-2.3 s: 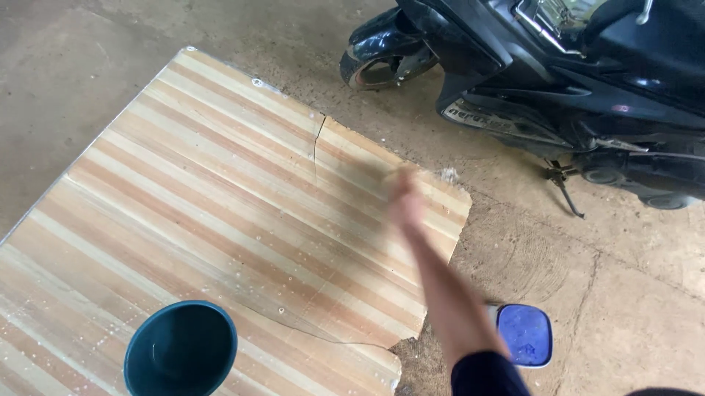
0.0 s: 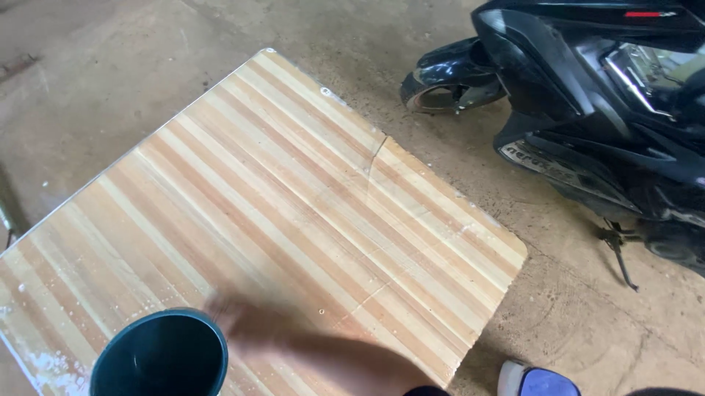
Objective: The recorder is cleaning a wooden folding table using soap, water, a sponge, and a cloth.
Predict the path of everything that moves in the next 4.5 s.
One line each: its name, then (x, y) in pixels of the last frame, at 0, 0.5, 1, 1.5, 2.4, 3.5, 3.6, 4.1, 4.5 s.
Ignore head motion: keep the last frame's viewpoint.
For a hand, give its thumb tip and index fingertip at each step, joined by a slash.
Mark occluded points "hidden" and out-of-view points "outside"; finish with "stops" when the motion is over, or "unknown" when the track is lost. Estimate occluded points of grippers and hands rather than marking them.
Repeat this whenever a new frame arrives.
teal plastic water dipper: hidden hidden outside outside outside (215, 378) (214, 374) (208, 385) (221, 394)
yellow sponge with dark scouring side: hidden (417, 157) (300, 322) (360, 260) (308, 381) hidden hidden hidden hidden
right hand: (224, 328)/(212, 320) (419, 157)/(418, 153) (310, 328)/(307, 304) (359, 267)/(357, 255) (305, 386)/(311, 363) (225, 382)/(236, 366) (231, 384)/(250, 373) outside outside

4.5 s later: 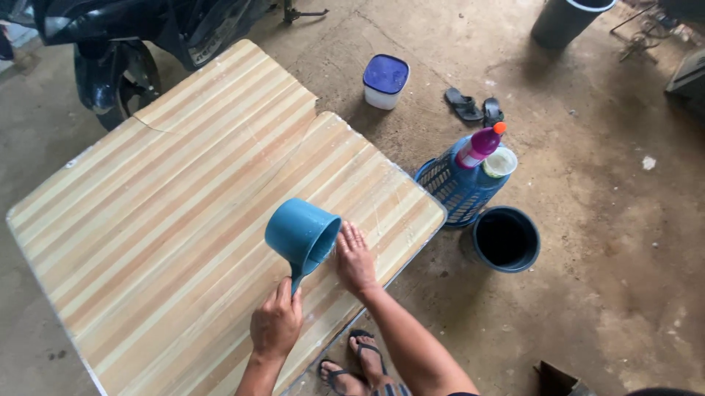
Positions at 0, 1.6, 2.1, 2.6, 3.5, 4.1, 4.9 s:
teal plastic water dipper: (303, 234) hidden hidden outside outside outside outside
right hand: (337, 254)/(334, 230) (278, 238)/(256, 219) (393, 200)/(386, 191) (253, 308)/(234, 288) (330, 338)/(330, 313) (328, 303)/(329, 290) (250, 367)/(230, 350)

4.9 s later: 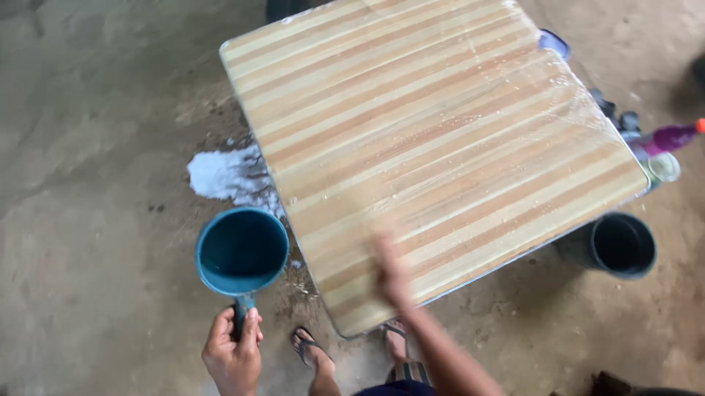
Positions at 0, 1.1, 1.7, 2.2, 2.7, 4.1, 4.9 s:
teal plastic water dipper: (242, 252) (220, 212) (243, 156) (251, 115) (243, 131) (189, 107) (230, 94)
yellow sponge with dark scouring side: hidden hidden hidden (375, 212) (417, 191) hidden (421, 226)
left hand: (253, 312)/(251, 313) (202, 270)/(198, 267) (216, 202)/(212, 198) (219, 153)/(217, 151) (205, 167)/(206, 161) (161, 143)/(162, 141) (196, 128)/(197, 124)
right hand: (385, 260)/(379, 236) (443, 249)/(454, 235) (286, 164)/(291, 154) (386, 210)/(380, 196) (403, 198)/(422, 189) (316, 147)/(330, 131) (405, 237)/(434, 225)

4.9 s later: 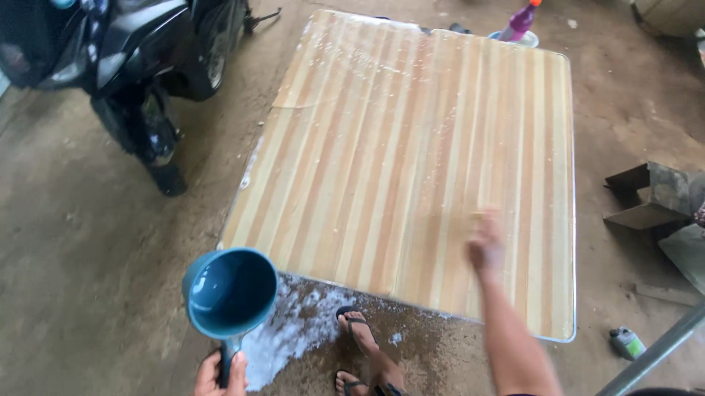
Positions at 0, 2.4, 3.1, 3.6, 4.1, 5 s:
teal plastic water dipper: (230, 293) hidden hidden (192, 301) (182, 303) (176, 322)
right hand: (479, 236)/(486, 208) (414, 180)/(418, 156) (282, 163)/(274, 147) (307, 134)/(306, 120) (259, 222)/(237, 206) (257, 261)/(236, 241)

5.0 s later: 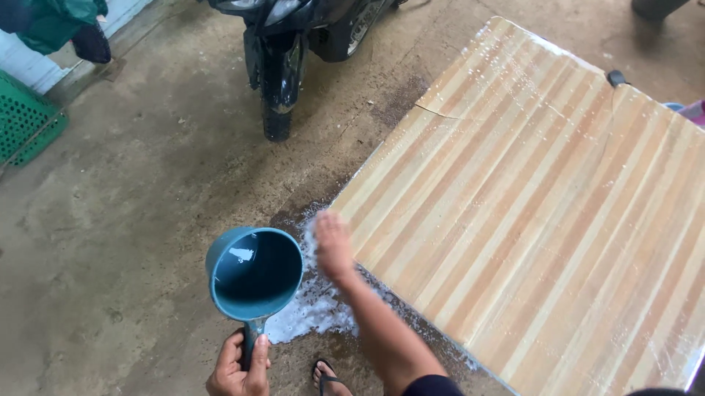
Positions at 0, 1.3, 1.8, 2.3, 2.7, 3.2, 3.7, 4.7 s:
teal plastic water dipper: (256, 273) hidden (290, 208) (296, 198) (302, 195) (330, 210) (422, 258) (687, 261)
yellow sponge with dark scouring side: hidden (536, 218) (533, 166) (531, 116) (374, 106) (457, 235) (552, 333) outside
right hand: (335, 241)/(324, 213) (527, 225)/(550, 214) (405, 121)/(407, 109) (524, 121)/(537, 107) (376, 110)/(374, 101) (456, 236)/(452, 222) (538, 331)/(553, 308) outside

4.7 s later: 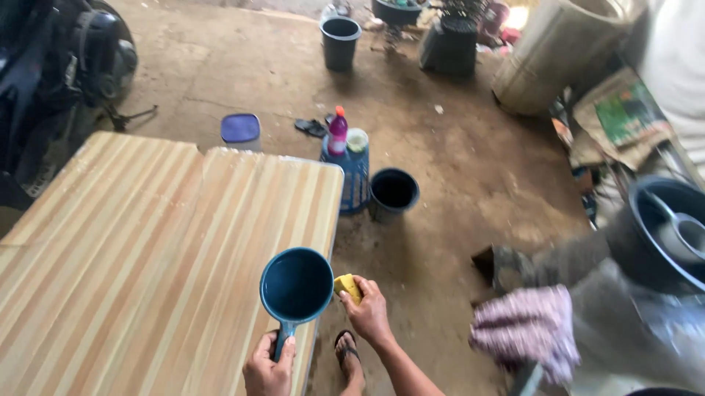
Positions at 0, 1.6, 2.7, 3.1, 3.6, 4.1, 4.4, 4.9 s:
teal plastic water dipper: (296, 285) (358, 224) (377, 216) (386, 193) (374, 166) (272, 208) (246, 236) (245, 232)
yellow sponge with dark scouring side: (348, 288) (334, 167) stops
left hand: (290, 339)/(287, 340) (362, 242)/(357, 243) (379, 229)/(376, 228) (384, 206)/(381, 208) (373, 188)/(370, 195) (295, 229)/(296, 235) (270, 254)/(265, 262) (270, 248)/(265, 256)
right hand: (343, 294)/(351, 280) (343, 165)/(341, 158) (439, 242)/(436, 252) (415, 186)/(412, 189) (405, 173)/(406, 185) (304, 204)/(298, 196) (283, 234)/(270, 217) (274, 239)/(256, 223)

